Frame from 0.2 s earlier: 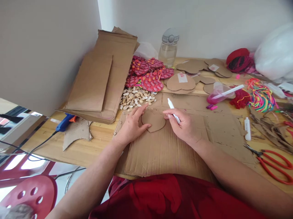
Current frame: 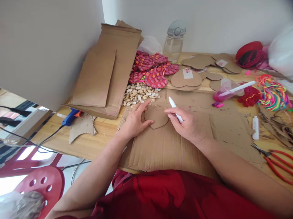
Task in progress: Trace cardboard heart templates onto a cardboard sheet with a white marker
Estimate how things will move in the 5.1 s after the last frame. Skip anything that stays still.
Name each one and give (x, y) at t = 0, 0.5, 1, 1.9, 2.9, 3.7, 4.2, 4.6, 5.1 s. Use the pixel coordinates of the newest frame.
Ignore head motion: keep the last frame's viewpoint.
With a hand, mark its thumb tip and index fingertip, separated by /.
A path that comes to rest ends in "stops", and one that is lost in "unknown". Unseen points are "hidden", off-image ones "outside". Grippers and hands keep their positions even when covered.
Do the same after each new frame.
white marker: (176, 110) (166, 118) (165, 118) (177, 109) (169, 112) (176, 109) (172, 111) (182, 107) (171, 114)
cardboard heart template: (156, 117) (154, 118) (153, 116) (163, 111) (157, 115) (155, 117) stops
left hand: (152, 120)/(152, 100) (150, 119)/(151, 101) (143, 113)/(142, 102) (146, 114)/(143, 102) (143, 108)/(144, 104) (147, 114)/(145, 102) (147, 114)/(147, 105) (148, 114)/(149, 107) (148, 114)/(148, 108)
right hand: (170, 115)/(165, 113) (162, 124)/(157, 120) (162, 124)/(156, 121) (163, 122)/(169, 109) (156, 128)/(161, 113) (165, 121)/(164, 115) (162, 126)/(161, 117) (169, 117)/(168, 111) (162, 125)/(159, 117)

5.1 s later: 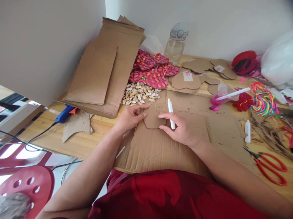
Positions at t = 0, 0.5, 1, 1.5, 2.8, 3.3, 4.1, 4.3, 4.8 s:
left hand: (148, 114)/(148, 108) (147, 114)/(148, 107) (137, 109)/(140, 106) (147, 109)/(152, 111) (145, 112)/(156, 109) (144, 112)/(154, 110) (147, 94)/(145, 101) (147, 105)/(154, 107) (146, 103)/(150, 101)

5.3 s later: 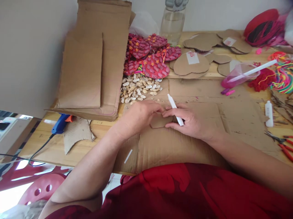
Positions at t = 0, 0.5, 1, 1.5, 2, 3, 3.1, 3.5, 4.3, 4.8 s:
white marker: (175, 110) (175, 110) (175, 110) (175, 111) (175, 110) (191, 102) (190, 102) (183, 99) (168, 101) (167, 101)
left hand: (157, 112)/(164, 114) (156, 118)/(161, 118) (158, 120)/(161, 117) (156, 120)/(160, 117) (159, 125)/(161, 120) stops
right hand: (166, 125)/(163, 117) (166, 125)/(163, 117) (166, 125)/(163, 117) (166, 125)/(163, 117) (166, 125)/(162, 117) (194, 94)/(179, 103) (191, 95)/(179, 104) (176, 97)/(178, 103) (160, 102)/(164, 105) (159, 102)/(164, 105)

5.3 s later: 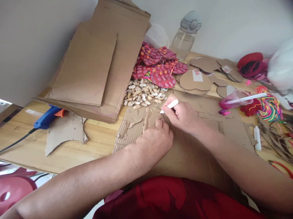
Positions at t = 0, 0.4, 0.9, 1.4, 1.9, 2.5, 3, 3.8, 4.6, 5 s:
white marker: (169, 106) (166, 106) (170, 113) (167, 109) (170, 111) (161, 107) (161, 105) (154, 108) (153, 113) (152, 114)
left hand: (162, 133)/(163, 131) (163, 133)/(164, 130) (162, 133)/(166, 127) (164, 133)/(164, 129) (163, 133)/(165, 128) (163, 133)/(164, 128) (163, 133)/(164, 129) (162, 134)/(163, 129) (165, 139)/(165, 133) (185, 161)/(164, 135)
right hand: (162, 107)/(165, 109) (159, 107)/(162, 109) (163, 113)/(168, 115) (159, 110)/(163, 111) (163, 111)/(168, 114) (154, 108)/(158, 109) (154, 107)/(158, 109) (147, 111)/(152, 113) (146, 115)/(152, 117) (145, 119)/(151, 121)

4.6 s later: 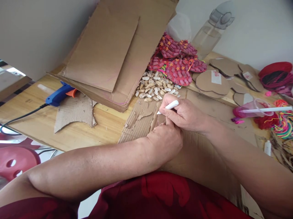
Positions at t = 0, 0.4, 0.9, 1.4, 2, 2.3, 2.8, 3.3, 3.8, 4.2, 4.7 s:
white marker: (168, 108) (167, 109) (166, 110) (170, 101) (166, 109) (166, 110) (165, 117) (164, 116) (165, 110) (162, 118) (163, 114)
left hand: (174, 137)/(173, 131) (191, 162)/(171, 133) (189, 172)/(169, 135) (185, 169)/(175, 124) (185, 169)/(169, 134) (185, 170)/(170, 133) (188, 175)/(168, 139) (187, 172)/(168, 137) (187, 171)/(175, 129) (190, 171)/(168, 138) (189, 171)/(171, 137)
right hand: (160, 109)/(165, 112) (159, 113)/(164, 116) (156, 114)/(162, 117) (163, 103)/(168, 106) (157, 113)/(162, 115) (158, 114)/(162, 117) (157, 122)/(162, 124) (156, 123)/(161, 125) (156, 115)/(161, 118) (153, 124)/(160, 126) (154, 121)/(160, 123)

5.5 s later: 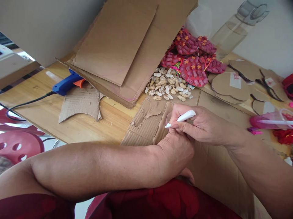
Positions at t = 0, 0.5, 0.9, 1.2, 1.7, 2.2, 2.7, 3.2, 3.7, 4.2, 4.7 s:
white marker: (180, 119) (179, 118) (182, 114) (183, 110) (183, 108) (190, 102) (189, 102) (187, 105) (197, 105) (205, 113) (210, 115)
left hand: (194, 180)/(177, 140) (196, 182)/(179, 137) (196, 182)/(180, 136) (195, 180)/(181, 135) (195, 181)/(182, 133) (196, 174)/(185, 129) (195, 167)/(186, 128) (195, 164)/(187, 127) (183, 139)/(184, 128) (176, 130)/(181, 131) (176, 130)/(177, 132)
right hand: (170, 126)/(175, 127) (170, 125)/(175, 126) (171, 116)/(176, 120) (172, 114)/(176, 118) (173, 110)/(177, 115) (180, 104)/(184, 107) (180, 103)/(184, 108) (179, 105)/(183, 110) (188, 106)/(191, 110) (194, 114)/(198, 117) (201, 114)/(206, 119)

